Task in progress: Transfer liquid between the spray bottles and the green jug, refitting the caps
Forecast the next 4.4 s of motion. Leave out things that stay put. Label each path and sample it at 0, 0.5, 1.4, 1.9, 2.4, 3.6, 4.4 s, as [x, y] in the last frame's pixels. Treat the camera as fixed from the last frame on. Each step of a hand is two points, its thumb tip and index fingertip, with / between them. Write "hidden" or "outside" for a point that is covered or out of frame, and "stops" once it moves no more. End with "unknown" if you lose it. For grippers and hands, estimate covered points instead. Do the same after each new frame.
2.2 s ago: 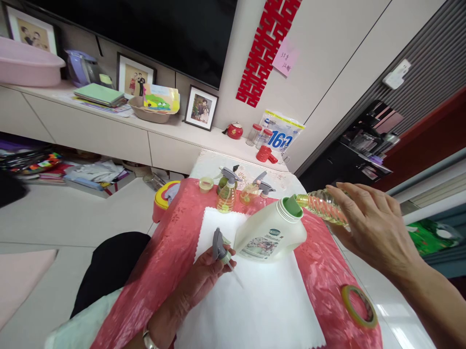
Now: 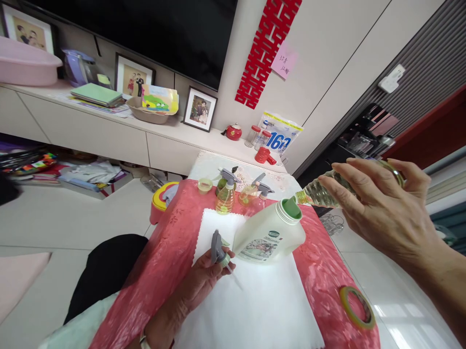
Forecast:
ribbed translucent yellow-green bottle: [348, 185] [350, 181] [279, 296] [244, 290] [233, 283] [232, 291] [232, 283]
grey trigger spray head with tube: [220, 250] [220, 250] [190, 236] [184, 250] [204, 258] [219, 248] [215, 243]
left hand: [223, 264]/[227, 252] [222, 265]/[226, 253] [197, 244]/[198, 238] [194, 262]/[192, 247] [219, 275]/[215, 250] [231, 271]/[229, 246] [227, 265]/[221, 243]
right hand: [345, 190]/[326, 181] [349, 185]/[329, 176] [278, 303]/[282, 268] [240, 299]/[246, 265] [227, 298]/[237, 255] [238, 303]/[232, 260] [228, 297]/[235, 256]

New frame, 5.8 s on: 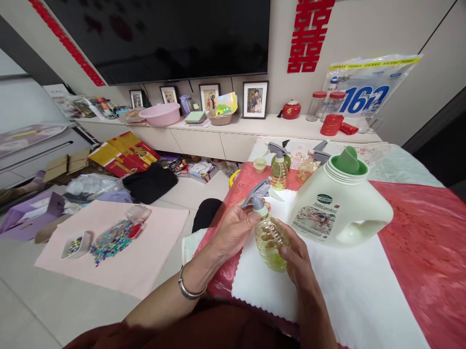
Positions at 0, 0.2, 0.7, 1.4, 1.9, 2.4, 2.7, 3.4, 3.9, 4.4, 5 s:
ribbed translucent yellow-green bottle: [272, 243] [272, 244] [274, 245] [275, 246] [274, 247] [273, 247] [273, 246] [276, 189] [280, 190] stops
grey trigger spray head with tube: [257, 197] [257, 198] [260, 198] [262, 198] [260, 199] [259, 201] [262, 200] [271, 163] [284, 168] stops
left hand: [262, 214]/[265, 203] [264, 214]/[264, 204] [266, 215]/[266, 205] [264, 217]/[269, 207] [264, 217]/[268, 208] [265, 219]/[264, 206] [269, 231]/[268, 215] [281, 181]/[275, 168] [288, 184]/[281, 174] [286, 189]/[280, 176] [262, 216]/[265, 217]
right hand: [280, 247]/[273, 220] [281, 248]/[272, 221] [284, 249]/[274, 222] [286, 249]/[274, 223] [286, 250]/[273, 223] [283, 250]/[272, 223] [283, 251]/[272, 221] [267, 246]/[265, 241] [274, 258]/[265, 247] [274, 260]/[265, 246] [277, 249]/[268, 243]

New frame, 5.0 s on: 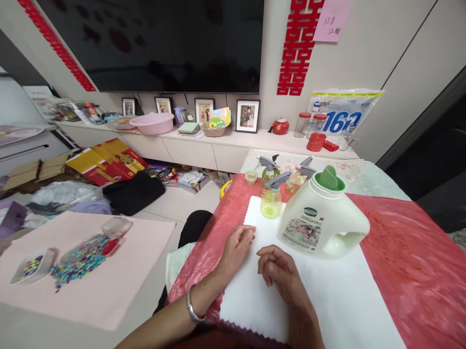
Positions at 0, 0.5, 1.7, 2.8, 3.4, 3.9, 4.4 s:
left hand: [253, 228]/[255, 229] [242, 232]/[246, 260] [246, 234]/[245, 264] stops
right hand: [267, 262]/[259, 256] [281, 260]/[266, 273] [276, 247]/[274, 274] [274, 247]/[273, 274] stops

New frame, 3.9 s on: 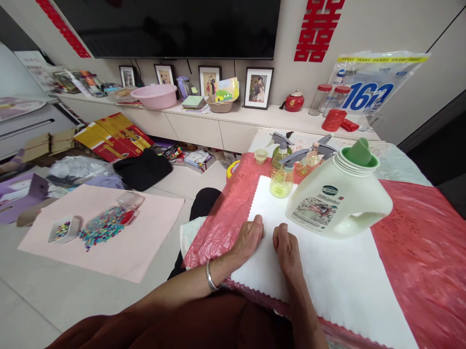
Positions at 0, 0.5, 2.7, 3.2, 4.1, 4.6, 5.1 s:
ribbed translucent yellow-green bottle: [282, 182] [282, 182] [271, 207] [272, 237] [277, 231] [275, 229] [274, 233]
grey trigger spray head with tube: [292, 160] [292, 160] [262, 167] [264, 195] [271, 191] [262, 191] [261, 191]
left hand: [260, 213]/[257, 241] [260, 213]/[257, 241] [270, 184]/[266, 174] [261, 213]/[272, 196] [270, 210]/[275, 195] [271, 208]/[269, 193] [270, 209]/[264, 191]
right hand: [284, 224]/[282, 248] [284, 223]/[282, 247] [291, 230]/[284, 211] [288, 240]/[258, 223] [294, 247]/[279, 213] [286, 250]/[279, 211] [300, 235]/[263, 214]

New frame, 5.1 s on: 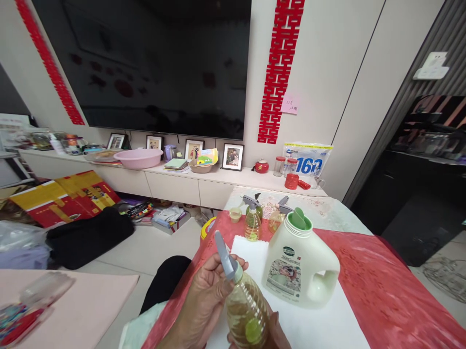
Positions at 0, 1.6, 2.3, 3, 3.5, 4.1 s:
ribbed translucent yellow-green bottle: [249, 313] [247, 310] [275, 331] outside outside [268, 316]
grey trigger spray head with tube: [227, 260] [220, 255] [197, 215] [233, 233] stops
left hand: [235, 279]/[232, 258] [230, 273]/[225, 253] [202, 219]/[203, 216] [243, 229]/[239, 236] [239, 227]/[237, 229] [250, 320]/[261, 281]
right hand: [273, 309]/[238, 287] [262, 329]/[246, 288] outside/[274, 298] outside/[270, 310] outside/[271, 311] [288, 343]/[267, 289]

